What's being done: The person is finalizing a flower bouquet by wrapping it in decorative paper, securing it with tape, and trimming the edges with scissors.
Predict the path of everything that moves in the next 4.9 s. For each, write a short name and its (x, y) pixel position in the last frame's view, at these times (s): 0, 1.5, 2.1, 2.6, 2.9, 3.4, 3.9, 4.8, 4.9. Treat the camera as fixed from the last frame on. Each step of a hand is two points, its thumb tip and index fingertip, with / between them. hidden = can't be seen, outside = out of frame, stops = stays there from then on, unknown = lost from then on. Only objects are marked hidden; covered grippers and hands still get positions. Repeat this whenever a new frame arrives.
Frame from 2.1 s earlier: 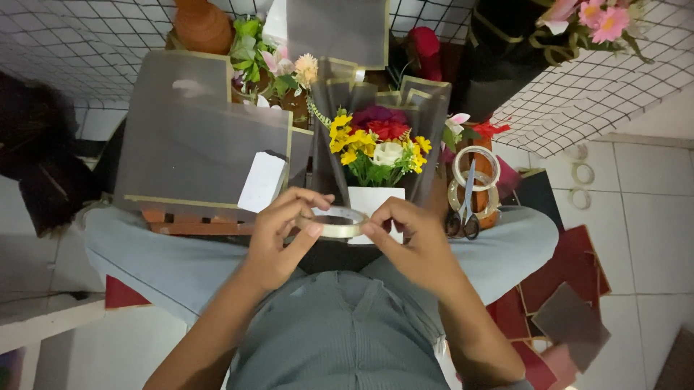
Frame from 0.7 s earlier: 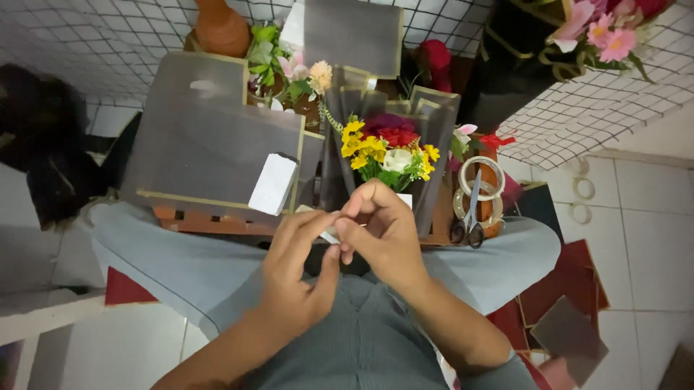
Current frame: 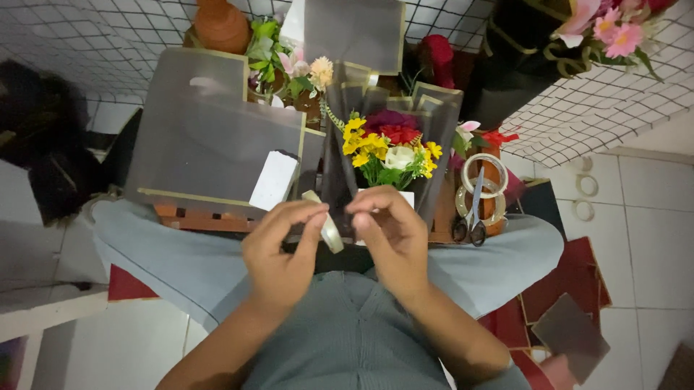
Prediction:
roll of clear tape: (323, 222) (349, 205) (396, 216) (389, 216) (389, 220) (394, 231) (393, 230) (420, 231) (416, 234)
black-handled scissors: (473, 217) (473, 217) (477, 214) (478, 246) (446, 238) (428, 237) (430, 234) (497, 216) (504, 205)
left hand: (319, 211)/(326, 207) (343, 211)/(345, 185) (392, 210)/(399, 186) (387, 209)/(396, 190) (389, 214)/(401, 196) (401, 228)/(416, 215) (397, 224)/(411, 201) (412, 232)/(431, 205) (412, 230)/(424, 198)
right hand: (357, 213)/(352, 210) (327, 250)/(333, 227) (466, 235)/(486, 216) (488, 281)/(492, 251) (473, 273)/(461, 228) (464, 269)/(451, 228) (463, 258)/(451, 227) (499, 241)/(514, 229) (501, 223)/(514, 219)

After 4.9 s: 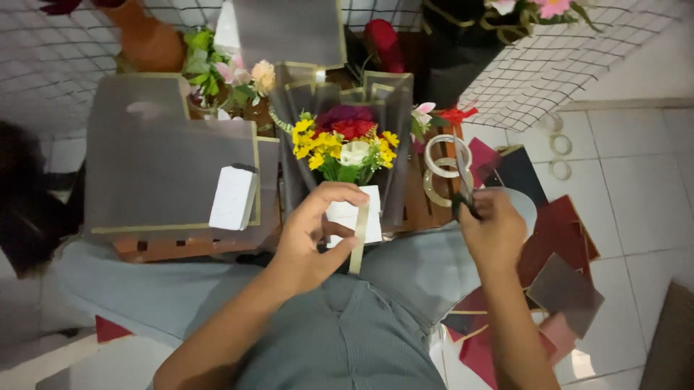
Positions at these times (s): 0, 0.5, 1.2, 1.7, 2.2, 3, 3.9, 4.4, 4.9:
roll of clear tape: (359, 236) (361, 234) (446, 160) (439, 160) stops
black-handled scissors: (464, 187) (437, 190) stops
left hand: (359, 232)/(363, 198) (359, 230)/(354, 191) (315, 232)/(325, 171) (279, 230)/(298, 172) (272, 232)/(287, 197) (282, 221)/(259, 189) (318, 219)/(315, 212) (320, 224)/(323, 217) (322, 224)/(322, 218)
right hand: (464, 206)/(475, 200) (388, 252)/(388, 240) (442, 181)/(444, 178) (334, 198)/(333, 182) (319, 214)/(326, 221) (329, 223)/(334, 219) (322, 212)/(326, 173) (320, 206)/(323, 178) (324, 203)/(324, 183)

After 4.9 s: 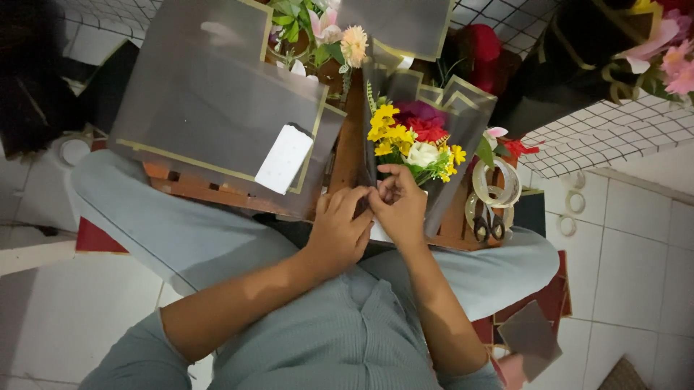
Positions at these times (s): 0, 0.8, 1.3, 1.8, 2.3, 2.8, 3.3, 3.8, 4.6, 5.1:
gray-wrapped flower bouquet with white foam base: (415, 144) (417, 146) (420, 146) (421, 147) (422, 147) (423, 148) (423, 149) (419, 150) (399, 144) (392, 129)
left hand: (374, 216)/(375, 209) (373, 221)/(370, 191) (372, 225)/(371, 192) (374, 222)/(374, 192) (374, 222)/(382, 195) (372, 222)/(375, 192) (371, 220)/(366, 199) (379, 208)/(371, 191) (354, 234)/(345, 181) (346, 214)/(328, 164)
right hand: (373, 192)/(380, 172) (375, 192)/(382, 175) (384, 195)/(388, 176) (386, 194)/(391, 176) (391, 194)/(403, 187) (398, 193)/(401, 191) (394, 196)/(400, 195) (401, 223)/(446, 203) (454, 231)/(496, 196) (433, 199)/(439, 183)

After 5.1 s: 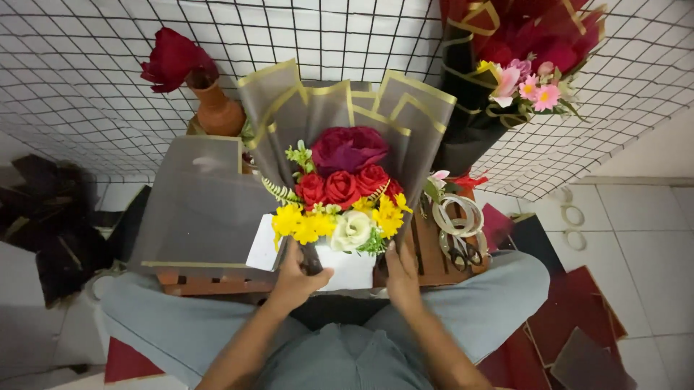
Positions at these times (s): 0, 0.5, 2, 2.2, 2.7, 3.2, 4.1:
roll of clear tape: (458, 216) (458, 216) (458, 216) (458, 216) (458, 216) (454, 214) (377, 270)
gray-wrapped flower bouquet with white foam base: (343, 195) (346, 204) (368, 200) (364, 197) stops
left hand: (328, 274)/(306, 236) (337, 275)/(327, 274) (359, 267)/(334, 242) (360, 272)/(331, 243) (350, 265)/(313, 224) (368, 245)/(356, 210) (350, 260)/(352, 272)
right hand: (389, 241)/(398, 228) (365, 268)/(381, 235) (388, 260)/(404, 235) (383, 261)/(407, 237) (426, 261)/(437, 236) (445, 224)/(445, 222) (408, 275)/(395, 276)

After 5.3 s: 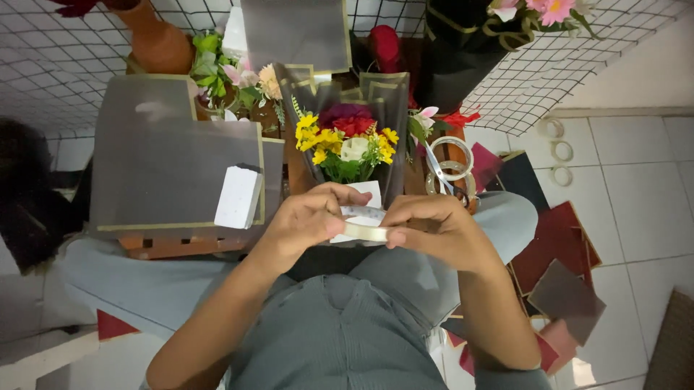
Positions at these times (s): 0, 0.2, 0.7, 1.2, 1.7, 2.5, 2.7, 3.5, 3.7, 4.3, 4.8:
roll of clear tape: (361, 225) (361, 229) (360, 224) (366, 227) (369, 224) (357, 215) (355, 214) (351, 212) stops
left hand: (343, 222)/(331, 233) (321, 214)/(326, 231) (318, 206)/(332, 221) (351, 223)/(340, 237) (360, 239)/(347, 246) (361, 235)/(342, 235) (359, 232)/(339, 232) stops
right hand: (389, 234)/(382, 236) (398, 237)/(383, 235) (395, 229)/(381, 224) (387, 229)/(380, 233) (380, 240)/(399, 247) (384, 236)/(372, 233) (381, 235)/(366, 230) (379, 232)/(363, 230) (383, 224)/(364, 226) (380, 228)/(363, 225) (375, 230)/(361, 225)

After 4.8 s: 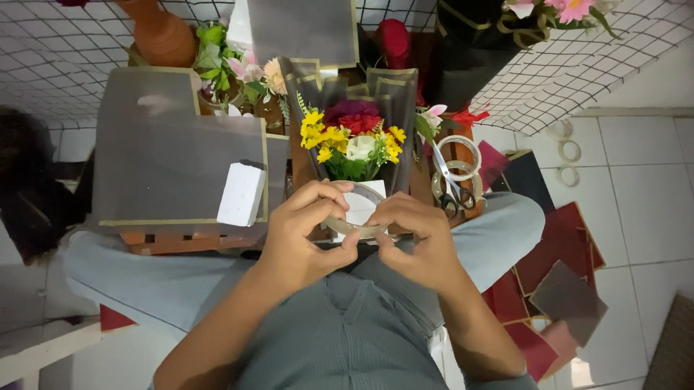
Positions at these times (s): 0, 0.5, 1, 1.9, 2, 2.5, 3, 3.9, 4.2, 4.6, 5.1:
roll of clear tape: (355, 210) (354, 209) (347, 215) (348, 191) (347, 191) (323, 202) (268, 220) (277, 219) (294, 203) (297, 205) (305, 204)
left hand: (363, 228)/(342, 228) (363, 228)/(340, 228) (343, 222)/(330, 223) (325, 206)/(328, 201) (320, 204)/(325, 204) (295, 218)/(290, 206) (217, 207)/(213, 195) (247, 192)/(249, 182) (271, 192)/(274, 180) (283, 201)/(286, 193) (292, 184)/(292, 197)
right hand: (382, 229)/(367, 223) (389, 222)/(369, 223) (382, 227)/(361, 223) (345, 218)/(339, 213) (338, 219)/(332, 214) (314, 235)/(312, 223) (275, 262)/(263, 244) (293, 235)/(278, 233) (297, 217)/(290, 219) (300, 227)/(293, 203) (462, 202)/(466, 191)

